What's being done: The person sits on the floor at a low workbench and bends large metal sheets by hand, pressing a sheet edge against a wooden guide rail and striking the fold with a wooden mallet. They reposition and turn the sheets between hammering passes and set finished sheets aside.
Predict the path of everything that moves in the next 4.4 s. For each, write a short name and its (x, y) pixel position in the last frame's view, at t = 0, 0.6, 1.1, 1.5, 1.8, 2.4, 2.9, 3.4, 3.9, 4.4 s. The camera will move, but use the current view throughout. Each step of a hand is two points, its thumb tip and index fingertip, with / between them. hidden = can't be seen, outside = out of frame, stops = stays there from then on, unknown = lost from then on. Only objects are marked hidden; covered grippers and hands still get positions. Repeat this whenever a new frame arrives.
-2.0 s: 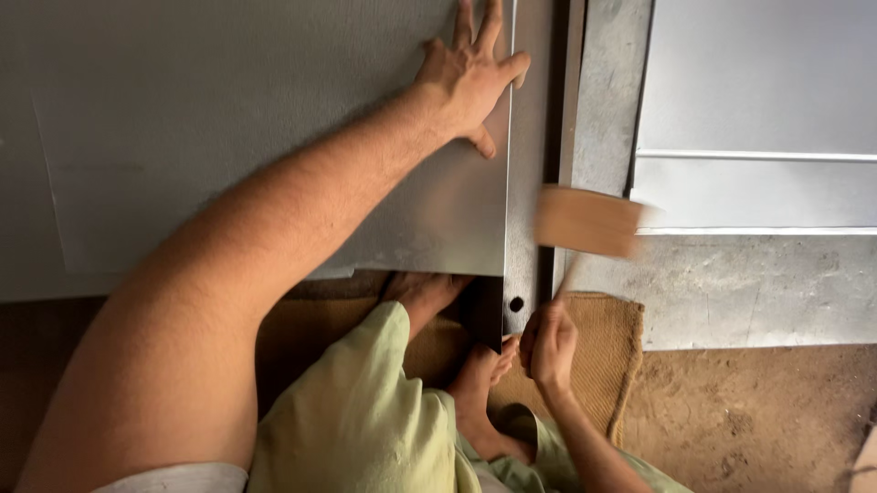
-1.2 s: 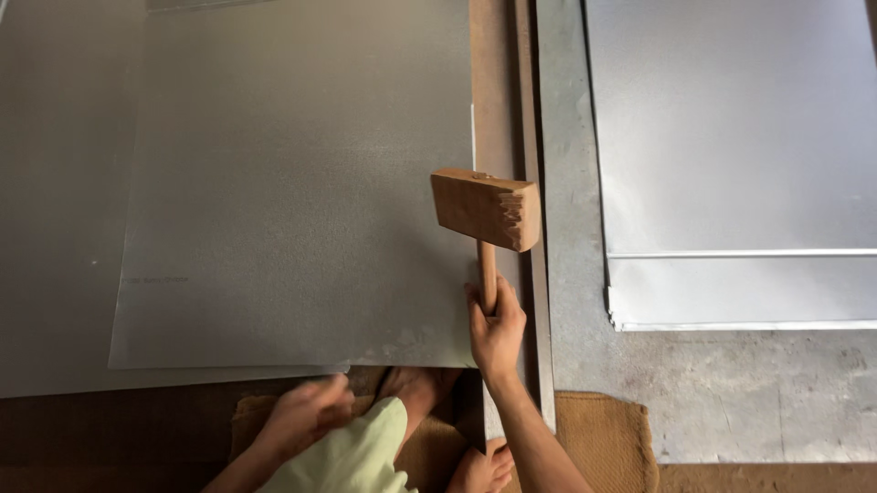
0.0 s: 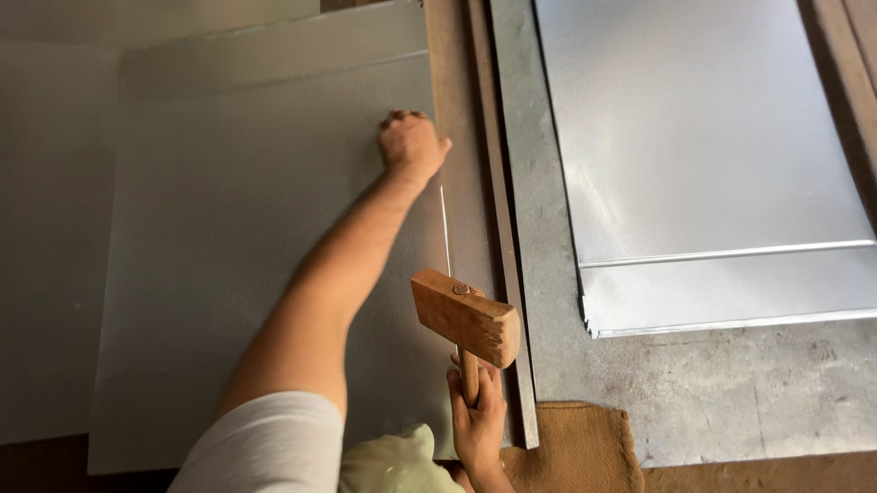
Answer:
wooden mallet: (466, 320) (525, 192) (515, 211) (530, 217) (530, 217) (530, 217) (530, 217) (514, 143) (509, 65) (470, 63)
large grooved metal sheet: (267, 226) (278, 229) (283, 218) (282, 215) (288, 204) (288, 212) (282, 215) (282, 211) (280, 233) (284, 230)
left hand: (450, 142)/(413, 126) (442, 146)/(417, 122) (445, 163)/(430, 126) (429, 218)/(445, 206) (432, 219)/(441, 207) (432, 209)/(448, 193) (427, 214)/(444, 196) (472, 171)/(458, 131) (443, 150)/(428, 128) (446, 160)/(422, 123)
right hand: (455, 377)/(458, 360) (484, 272)/(486, 275) (485, 283)/(499, 271) (445, 299)/(456, 289) (450, 303)/(455, 298) (450, 297)/(453, 295) (519, 286)/(542, 273) (514, 222)/(527, 217) (485, 162)/(506, 140) (472, 168)/(492, 137)

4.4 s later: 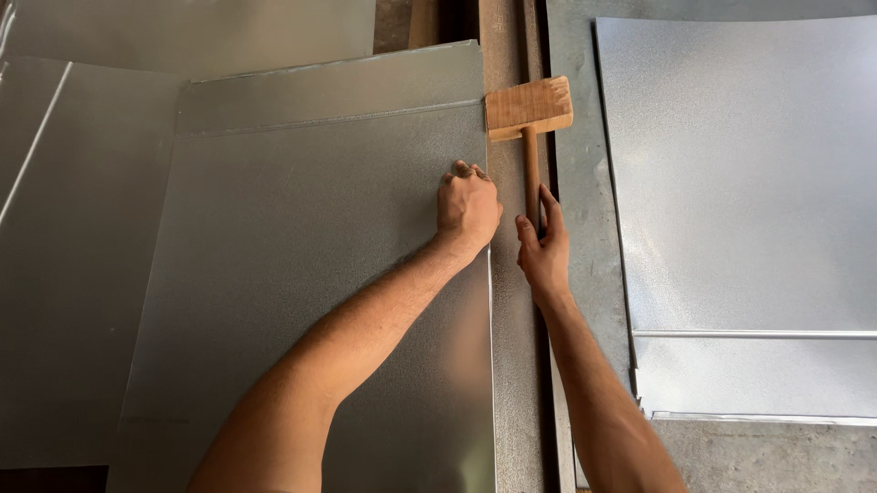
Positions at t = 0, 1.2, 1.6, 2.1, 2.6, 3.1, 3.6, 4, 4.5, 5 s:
wooden mallet: (529, 110) (538, 149) (570, 80) (568, 9) (524, 23) (624, 45) (620, 124) (531, 200) (529, 201) (634, 193)
large grooved metal sheet: (318, 274) (310, 266) (309, 262) (309, 266) (314, 265) (314, 264) (314, 259) (314, 254) stops
left hand: (492, 205)/(469, 165) (494, 162)/(459, 111) (489, 167)/(457, 116) (490, 165)/(457, 114) (492, 171)/(459, 117) (467, 220)/(460, 121) (461, 217)/(463, 122) (463, 214)/(464, 119) stops
right hand: (520, 217)/(544, 185) (512, 244)/(524, 251) (548, 216)/(544, 220) (542, 167)/(558, 181) (527, 162)/(549, 172) (548, 191)/(561, 205) (560, 276)/(570, 293) (555, 329)/(570, 338) (547, 326)/(554, 338) (549, 305)/(545, 321)

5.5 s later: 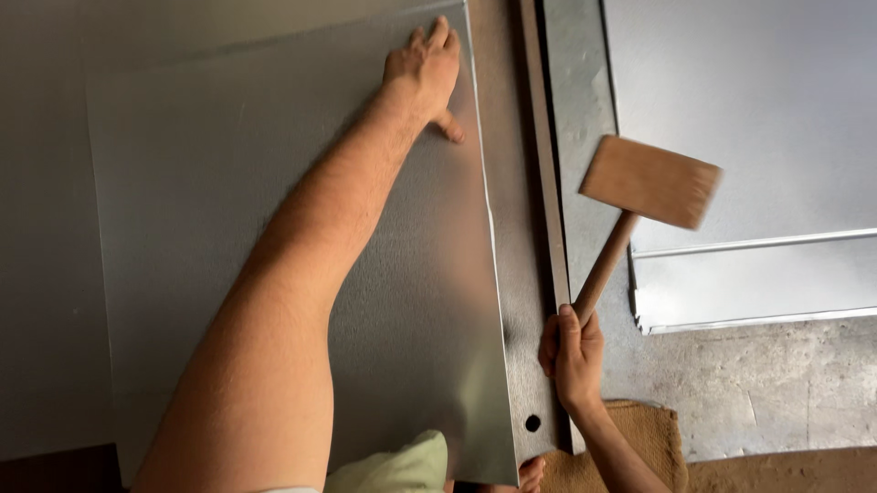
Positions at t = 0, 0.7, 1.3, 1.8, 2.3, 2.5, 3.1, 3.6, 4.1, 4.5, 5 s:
wooden mallet: (648, 185) (576, 166) (582, 98) outside outside outside outside outside (634, 28) (525, 45) (533, 65)
large grooved metal sheet: (290, 212) (296, 216) (298, 222) (303, 221) (303, 232) (303, 228) (300, 220) (300, 225) (298, 226) (293, 217) (294, 216)
left hand: (456, 144)/(446, 28) (462, 146)/(454, 28) (463, 141)/(452, 41) (462, 110)/(439, 4) (461, 114)/(444, 5) (452, 114)/outside (451, 102)/outside (464, 106)/outside (457, 107)/(444, 10) (455, 101)/outside (459, 104)/(440, 4)
right hand: (563, 311)/(558, 333) (552, 302)/(551, 322) (551, 238)/(554, 252) (608, 93)/(617, 101) (548, 97)/(558, 120) (577, 98)/(575, 108) (526, 81)/(522, 120) (530, 73)/(528, 111) (575, 114)/(553, 149) (524, 147)/(518, 182) (536, 173)/(523, 202)

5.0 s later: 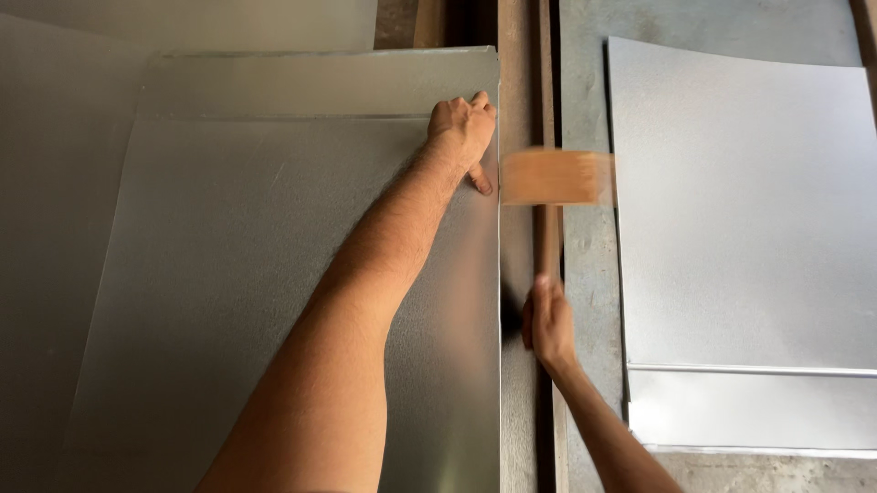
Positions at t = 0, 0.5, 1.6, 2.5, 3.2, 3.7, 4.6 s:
wooden mallet: (554, 181) (623, 112) (649, 161) (577, 336) (627, 221) (575, 235) (619, 292)
large grooved metal sheet: (302, 281) (304, 280) (313, 248) (306, 271) (300, 295) (305, 293) (312, 284)
left hand: (480, 201)/(474, 114) (477, 201)/(464, 108) (492, 214)/(486, 125) (509, 327)/(481, 230) (528, 374)/(490, 296) (528, 372)/(488, 297) (495, 338)/(494, 233)
right hand: (547, 277)/(530, 301) (583, 252)/(583, 267) (601, 253)/(578, 287) (565, 446)/(566, 463) (593, 369)/(599, 380) (579, 381)/(599, 398) (581, 381)/(563, 406)

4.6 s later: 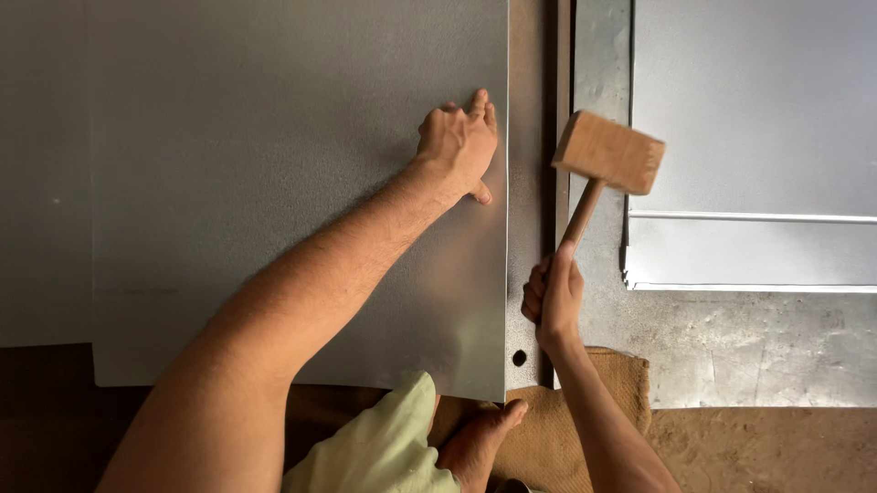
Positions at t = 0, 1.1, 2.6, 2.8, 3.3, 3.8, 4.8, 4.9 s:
wooden mallet: (608, 155) (556, 392) stops
large grooved metal sheet: (299, 157) (276, 156) hidden hidden hidden (379, 26) (363, 113) (337, 123)
left hand: (484, 210)/(484, 102) (353, 388)/(340, 347) unknown
right hand: (565, 247)/(547, 272) (538, 399)/(547, 409) outside unknown

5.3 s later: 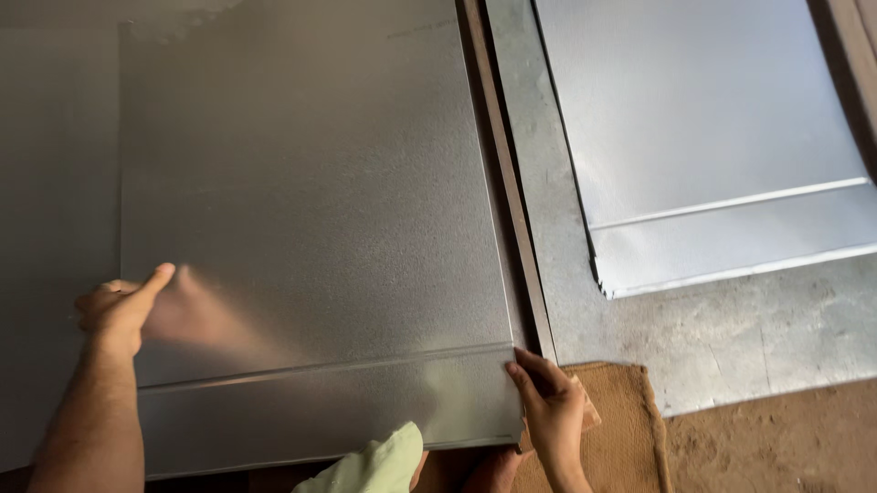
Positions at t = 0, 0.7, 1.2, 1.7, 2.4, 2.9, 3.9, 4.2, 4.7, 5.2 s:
wooden mallet: (586, 415) (586, 415) (586, 415) (586, 415) (556, 393) (713, 405) (573, 352) (534, 263) (522, 143) (553, 148)
large grooved metal sheet: (308, 226) (282, 214) (269, 211) (262, 212) (278, 263) (276, 270) (282, 273) (268, 233) (260, 207) (258, 202)
left hand: (174, 272)/(142, 296) (466, 345)/(481, 298) (450, 341)/(473, 283) (447, 343)/(465, 283) (451, 349)/(430, 255) (458, 349)/(424, 256) (465, 355)/(433, 249) (481, 275)/(418, 209) (463, 259)/(420, 210) (460, 258)/(418, 205)
right hand: (512, 372)/(517, 353) (493, 350)/(493, 339) (480, 341)/(484, 329) (473, 340)/(478, 328) outside/(562, 488) outside/(601, 489) (563, 438)/(564, 458) (544, 350)/(543, 372) (531, 265)/(513, 282) (530, 250)/(526, 262)

